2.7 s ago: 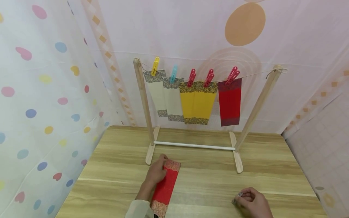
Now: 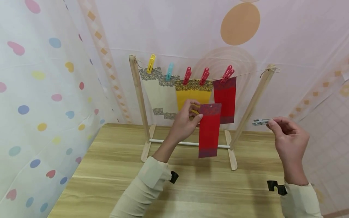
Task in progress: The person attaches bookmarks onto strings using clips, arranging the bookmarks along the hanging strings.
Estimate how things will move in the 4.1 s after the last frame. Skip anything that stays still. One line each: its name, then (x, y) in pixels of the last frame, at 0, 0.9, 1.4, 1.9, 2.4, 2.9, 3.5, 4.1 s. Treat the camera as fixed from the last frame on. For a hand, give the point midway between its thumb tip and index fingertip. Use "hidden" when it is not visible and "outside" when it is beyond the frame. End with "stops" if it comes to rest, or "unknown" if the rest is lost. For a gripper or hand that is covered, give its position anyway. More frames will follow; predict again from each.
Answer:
red bookmark with patterned ends: (209, 130) (227, 112) (232, 106) (236, 104) (237, 101) (237, 100) (237, 103) (240, 97)
gray clothespin: (262, 122) (264, 84) (257, 73) (258, 67) (255, 67) (254, 71) (254, 76) (251, 71)
left hand: (193, 110) (211, 92) (217, 86) (223, 83) (225, 80) (226, 79) (226, 82) unknown
right hand: (261, 120) (264, 82) (257, 68) (256, 62) (253, 61) (251, 65) (247, 71) unknown

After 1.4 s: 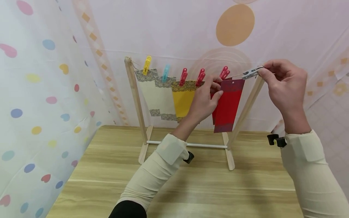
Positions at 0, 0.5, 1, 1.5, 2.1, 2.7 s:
red bookmark with patterned ends: (228, 106) (232, 104) (233, 101) (233, 100) (234, 103) (237, 97)
left hand: (214, 87) (219, 84) (221, 81) (222, 80) (222, 83) unknown
right hand: (252, 69) (251, 63) (248, 62) (246, 66) (242, 72) unknown

